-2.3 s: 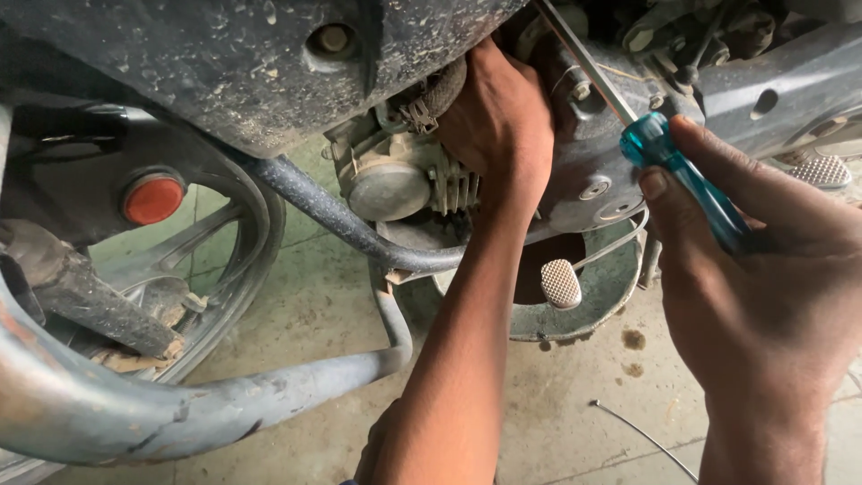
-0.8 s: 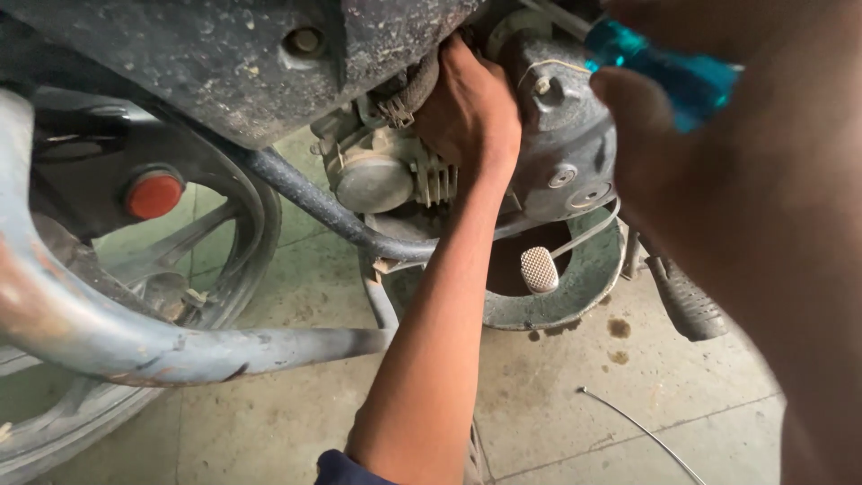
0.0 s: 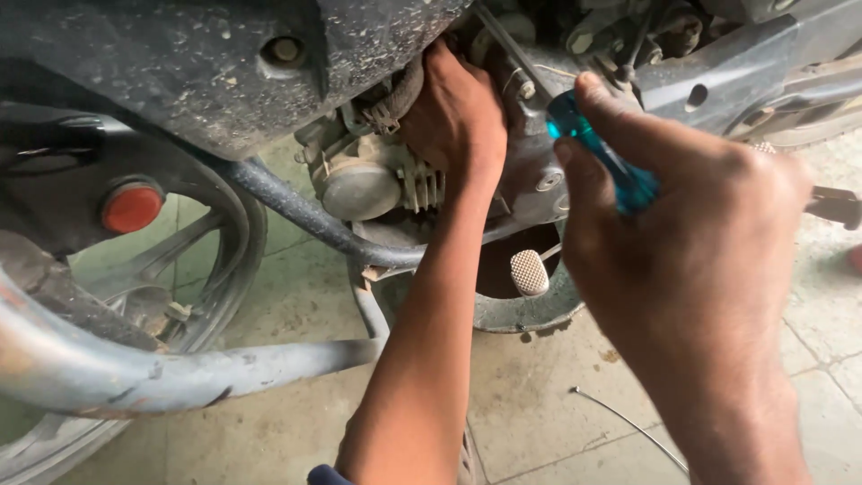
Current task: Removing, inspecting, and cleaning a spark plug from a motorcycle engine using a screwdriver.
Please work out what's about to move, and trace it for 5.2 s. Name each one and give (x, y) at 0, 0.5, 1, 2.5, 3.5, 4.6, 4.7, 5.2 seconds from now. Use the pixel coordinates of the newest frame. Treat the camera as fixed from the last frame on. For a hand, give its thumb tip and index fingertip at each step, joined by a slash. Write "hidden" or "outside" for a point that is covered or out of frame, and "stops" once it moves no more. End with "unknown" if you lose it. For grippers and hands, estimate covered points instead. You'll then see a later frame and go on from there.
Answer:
blue-handled screwdriver: (571, 119) (558, 89) (546, 84) (586, 65) (507, 75) (534, 62) (510, 68) (539, 63)
left hand: (458, 58)/(444, 54) (456, 63)/(437, 52) (456, 69)/(432, 51) (451, 53)/(438, 35) (447, 65)/(434, 56) (450, 67)/(439, 64) (451, 67)/(436, 59) (447, 68)/(432, 57)
right hand: (578, 148)/(592, 86) (565, 126)/(578, 41) (566, 105)/(564, 79) (632, 117)/(694, 72) (536, 158)/(563, 137) (547, 128)/(591, 78) (519, 128)/(573, 75) (608, 152)/(617, 111)

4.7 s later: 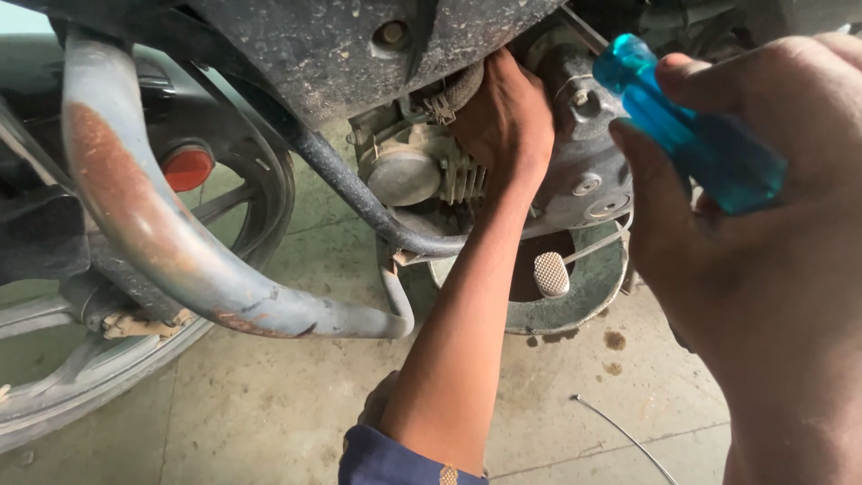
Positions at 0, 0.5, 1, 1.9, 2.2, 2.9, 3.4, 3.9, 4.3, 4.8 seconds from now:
blue-handled screwdriver: (626, 66) (645, 65) (650, 75) (637, 72) (650, 64) (662, 63) (660, 64) (682, 62) (712, 56) (732, 85)
left hand: (516, 68)/(502, 59) (513, 68)/(499, 56) (514, 65)/(499, 56) (508, 61)/(495, 50) (509, 63)/(493, 47) (508, 61)/(493, 45) (509, 60)/(494, 43) (515, 61)/(497, 42) (517, 61)/(501, 41) (521, 52)/(508, 43)
right hand: (625, 122)/(688, 77) (701, 153)/(714, 116) (691, 163)/(672, 144) (693, 152)/(700, 132) (681, 155)/(757, 117) (697, 148)/(750, 102) (710, 130)/(739, 96) (722, 144)/(774, 98) (722, 99)/(776, 90) (706, 143)/(786, 102)

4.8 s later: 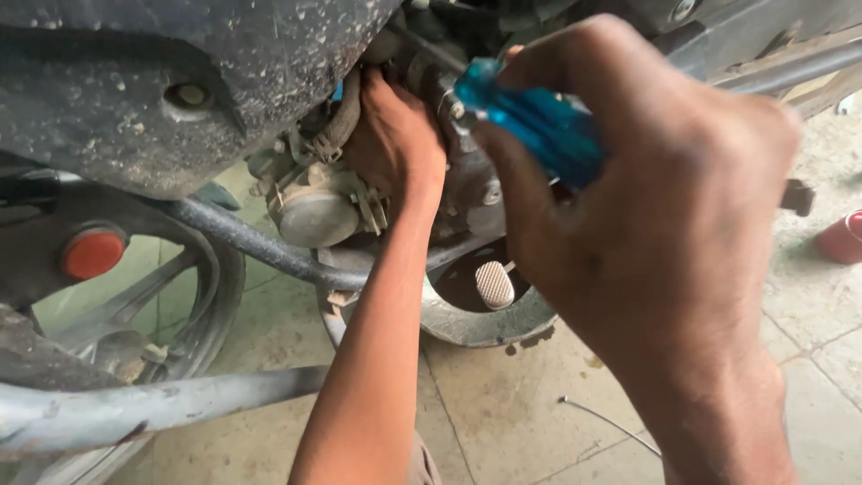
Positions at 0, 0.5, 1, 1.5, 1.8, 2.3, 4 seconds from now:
blue-handled screwdriver: (483, 88) (484, 54) (489, 65) (492, 76) (595, 82) (598, 84) hidden
left hand: (395, 72)/(384, 65) (395, 77)/(384, 70) (393, 78)/(384, 72) (395, 80)/(384, 73) (392, 79)/(382, 74) (391, 78)/(383, 73) (384, 52)/(403, 60)
right hand: (492, 145)/(524, 97) (540, 122)/(567, 80) (562, 117)/(557, 79) (546, 122)/(548, 84) (552, 108)/(578, 101) (552, 107)/(588, 132) (517, 85)/(561, 58)

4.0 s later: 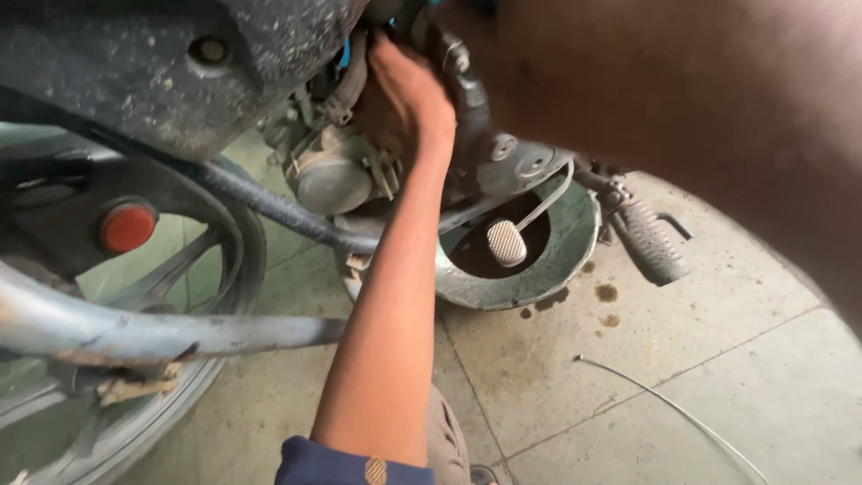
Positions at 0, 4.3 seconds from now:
left hand: (382, 36)/(402, 43) (405, 48)/(397, 37)
right hand: (506, 51)/(547, 21) (706, 97)/(696, 57)

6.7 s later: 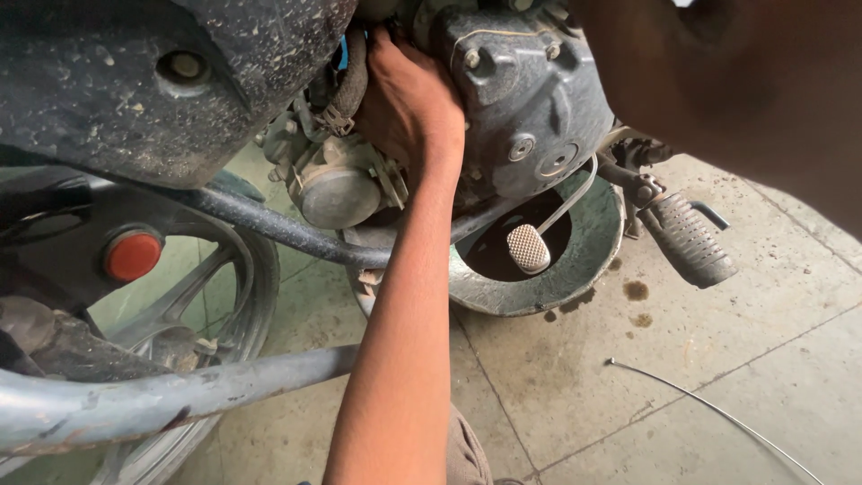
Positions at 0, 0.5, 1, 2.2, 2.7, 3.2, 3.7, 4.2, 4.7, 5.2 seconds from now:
blue-handled screwdriver: hidden hidden outside outside outside (463, 8) (571, 34) (490, 46) (475, 69) (461, 91)
left hand: (404, 39)/(399, 31) (401, 38)/(394, 28) (402, 37)/(400, 35) (393, 44)/(393, 48) (382, 44)/(383, 39) (388, 46)/(372, 31) (401, 47)/(391, 44) (394, 49)/(376, 30) (399, 58)/(382, 47) (393, 56)/(376, 44)

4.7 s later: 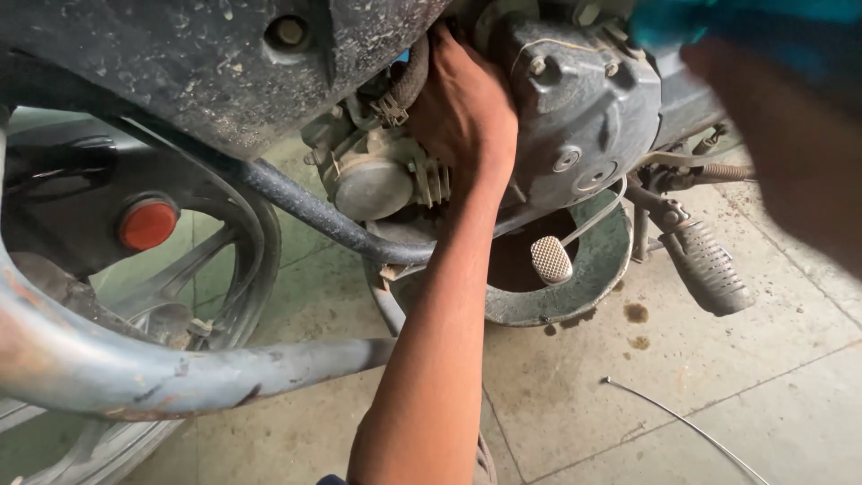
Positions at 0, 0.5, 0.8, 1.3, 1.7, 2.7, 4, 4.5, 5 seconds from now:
blue-handled screwdriver: (616, 53) (595, 74) (593, 69) (588, 75) (572, 93) (597, 31) (647, 68) (577, 72) (570, 81)
left hand: (462, 44)/(445, 31) (458, 41)/(441, 27) (457, 43)/(439, 30) (459, 48)/(443, 38) (457, 46)/(438, 36) (461, 47)/(447, 42) (449, 44)/(433, 31) (447, 48)/(435, 39) (444, 51)/(429, 41)

